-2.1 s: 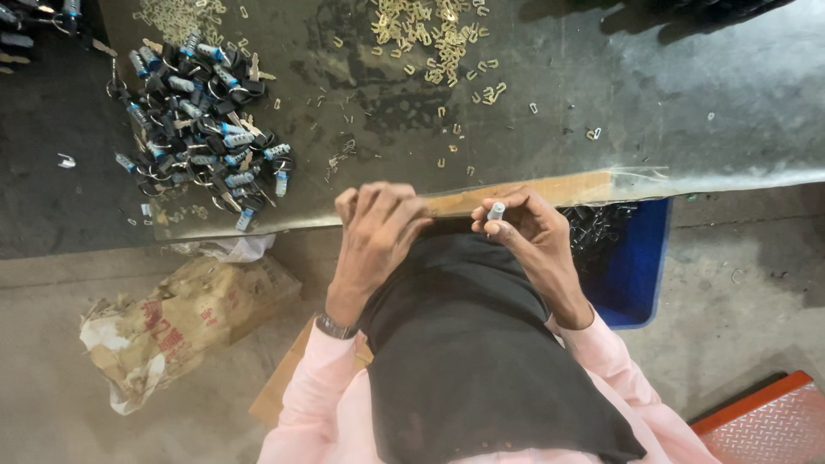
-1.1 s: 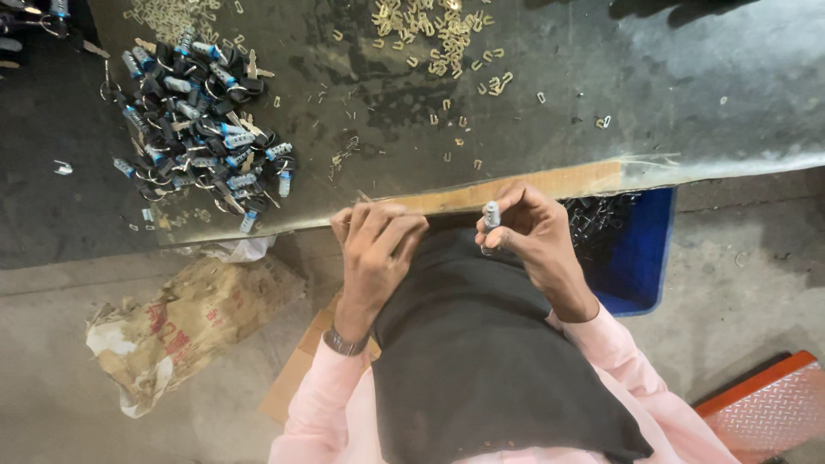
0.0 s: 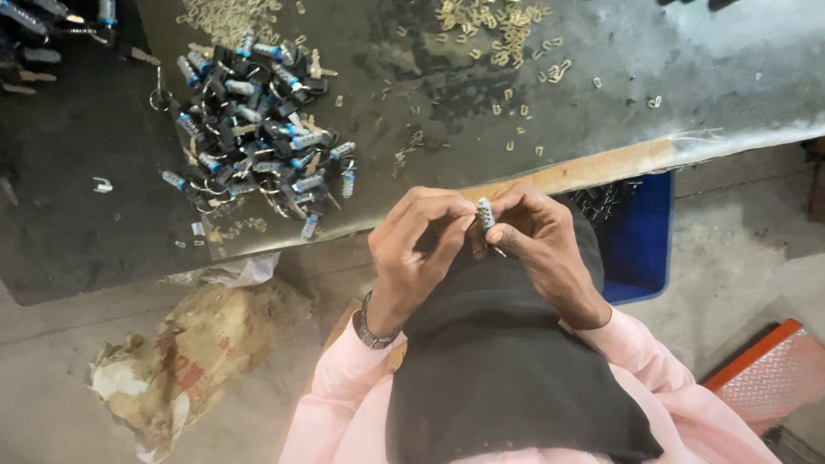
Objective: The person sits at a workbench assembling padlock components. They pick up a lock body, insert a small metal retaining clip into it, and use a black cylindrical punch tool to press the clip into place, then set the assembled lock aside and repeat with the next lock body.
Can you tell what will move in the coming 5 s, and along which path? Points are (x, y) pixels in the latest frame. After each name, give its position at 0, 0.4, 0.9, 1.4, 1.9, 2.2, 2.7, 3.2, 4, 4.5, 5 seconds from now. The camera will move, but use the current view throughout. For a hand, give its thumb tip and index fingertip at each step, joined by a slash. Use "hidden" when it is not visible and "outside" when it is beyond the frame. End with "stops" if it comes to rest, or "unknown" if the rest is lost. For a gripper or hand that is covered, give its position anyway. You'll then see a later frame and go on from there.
silver and blue lock cylinder with keys: (485, 217) (436, 260) (452, 255) (482, 215) (510, 226) (557, 236) (610, 237) hidden hidden hidden hidden
black cylindrical lock housing: hidden hidden hidden (708, 12) (698, 146) (665, 218) (624, 231) (616, 246) hidden hidden hidden
left hand: (464, 212)/(460, 205) (420, 260)/(409, 223) (450, 262)/(450, 247) (473, 222)/(492, 204) (502, 233)/(509, 240) (554, 246)/(558, 245) (587, 243)/(590, 238) (594, 259)/(613, 247) (550, 264)/(551, 256) (566, 224)/(568, 211) (578, 243)/(575, 240)
right hand: (487, 231)/(486, 218) (447, 271)/(454, 258) (584, 167)/(595, 152) (666, 3)/outside (713, 153)/(710, 128) (717, 218)/(671, 201) (644, 213)/(638, 220) (613, 247)/(613, 238) (646, 192)/(638, 197) (564, 229)/(575, 216) (584, 248)/(589, 227)

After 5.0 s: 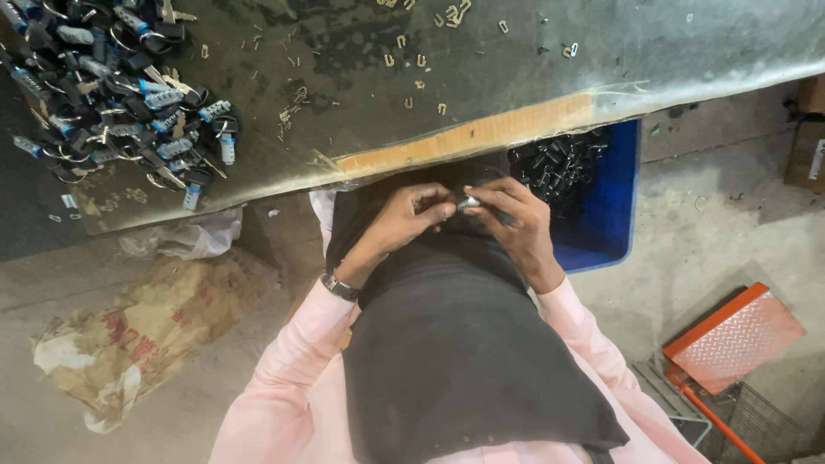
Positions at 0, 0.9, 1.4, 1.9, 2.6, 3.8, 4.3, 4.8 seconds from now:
silver and blue lock cylinder with keys: (464, 204) (428, 182) (400, 149) (522, 140) (475, 161) (460, 179) (410, 178) (413, 175)
silver U-shaped clip: (473, 202) (463, 167) (446, 87) stops
left hand: (459, 205)/(463, 203) (407, 186)/(417, 195) (386, 167)/(390, 159) (440, 161)/(404, 83) (425, 176)/(429, 159) (445, 176)/(435, 155) (409, 181)/(405, 171) (392, 186)/(419, 150)
right hand: (469, 212)/(469, 188) (456, 183)/(458, 143) (458, 129)/(476, 67) (538, 148)/(488, 145) (475, 175)/(468, 163) (455, 200)/(465, 191) outside outside

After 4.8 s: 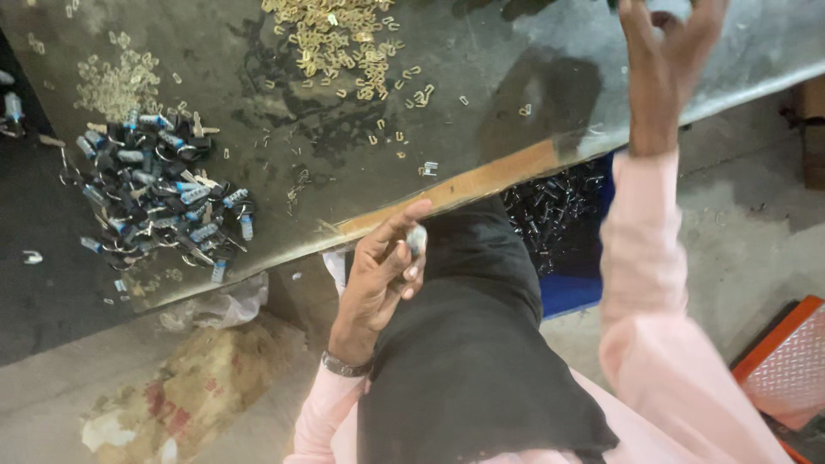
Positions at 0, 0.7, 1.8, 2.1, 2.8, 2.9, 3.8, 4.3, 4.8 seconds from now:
silver and blue lock cylinder with keys: (415, 241) (452, 244) hidden hidden hidden hidden hidden hidden hidden
black cylindrical lock housing: (663, 18) (493, 241) hidden hidden hidden hidden hidden hidden hidden
left hand: (399, 252)/(420, 218) (436, 247)/(442, 245) (397, 231)/(389, 222) (380, 239)/(374, 235) (336, 234)/(338, 237) (340, 232)/(341, 234) (271, 264)/(225, 247) (299, 236)/(283, 219) (353, 254)/(349, 256)
right hand: outside (508, 210)/(486, 237) (534, 222)/(536, 200) (480, 185)/(477, 165) (569, 241)/(571, 227) (613, 242)/(616, 239) (624, 242)/(632, 215) (608, 234)/(616, 210) (569, 232)/(580, 219)

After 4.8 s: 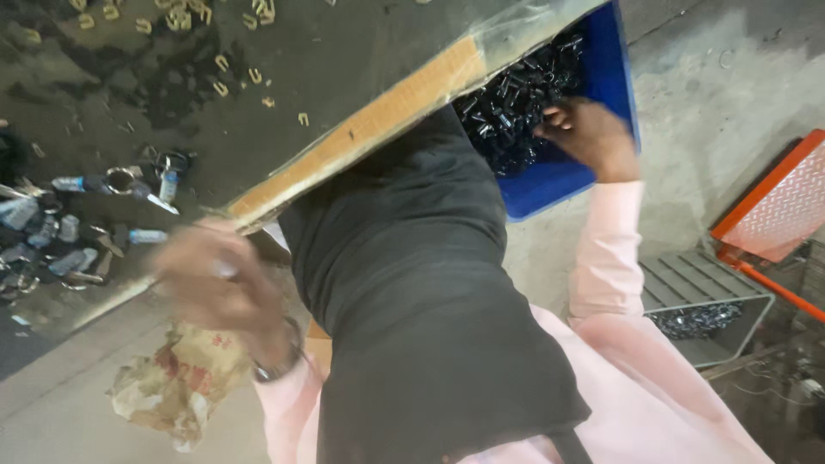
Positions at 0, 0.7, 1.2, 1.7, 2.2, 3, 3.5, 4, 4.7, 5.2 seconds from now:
silver and blue lock cylinder with keys: (169, 182) (169, 182) (169, 182) (169, 182) (169, 182) (169, 182) (158, 153) (319, 171) (381, 162) (354, 178)
left hand: (236, 230)/(232, 234) (199, 120)/(155, 120) (213, 99)/(175, 95) (201, 127)/(172, 123) (202, 137)/(181, 133) (299, 214)/(293, 206) (124, 229)/(99, 225) (209, 206)/(180, 192) (351, 167)/(294, 106) (311, 189)/(301, 172)
right hand: (523, 126)/(538, 104) (474, 38)/(484, 10) unknown

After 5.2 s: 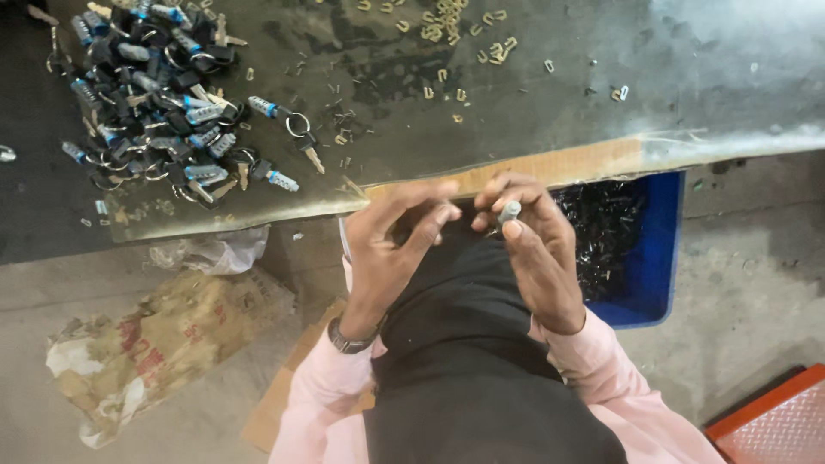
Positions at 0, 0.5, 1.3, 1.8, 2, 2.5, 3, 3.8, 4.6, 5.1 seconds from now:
silver and blue lock cylinder with keys: (508, 214) (500, 215) (475, 226) (483, 226) (485, 224) (480, 237) (431, 205) (469, 251) hidden hidden
black cylindrical lock housing: hidden hidden hidden hidden hidden hidden outside (514, 234) (505, 266) hidden
left hand: (441, 213)/(442, 194) (445, 211)/(441, 207) (435, 238)/(432, 226) (469, 229)/(463, 218) (481, 223)/(481, 210) (492, 234)/(493, 214) (422, 219)/(438, 196) (438, 247)/(451, 247) (475, 278)/(486, 265) (280, 136)/(262, 110)
right hand: (510, 223)/(502, 209) (487, 232)/(487, 210) (472, 248)/(472, 232) (495, 243)/(498, 228) (496, 237)/(506, 225) (537, 224)/(548, 196) outside (532, 225)/(523, 213) (516, 244)/(521, 266) (582, 252)/(580, 222)

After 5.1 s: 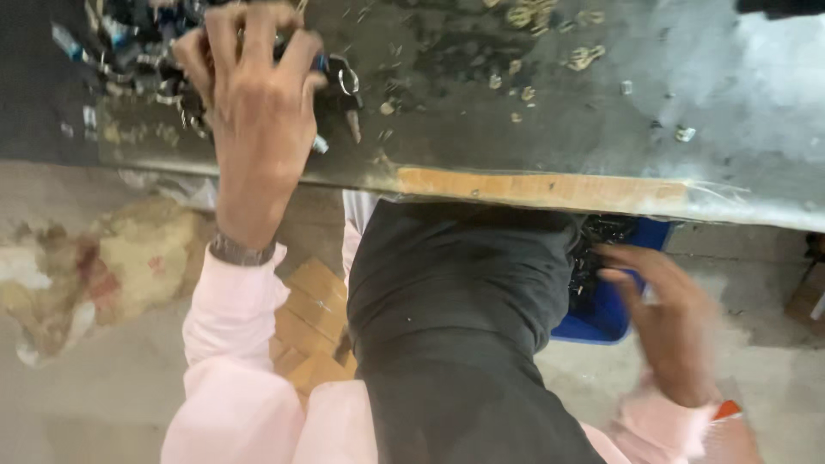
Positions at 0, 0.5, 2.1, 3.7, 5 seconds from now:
silver and blue lock cylinder with keys: (313, 62) (545, 235) (526, 252) (502, 226) hidden
left hand: (324, 80)/(314, 45) (532, 166)/(510, 90) (504, 244)/(505, 230) (484, 235)/(513, 210) (485, 273)/(497, 263)
right hand: (599, 273)/(605, 243) (527, 238)/(520, 227) (546, 252)/(518, 241) outside (541, 239)/(531, 252)

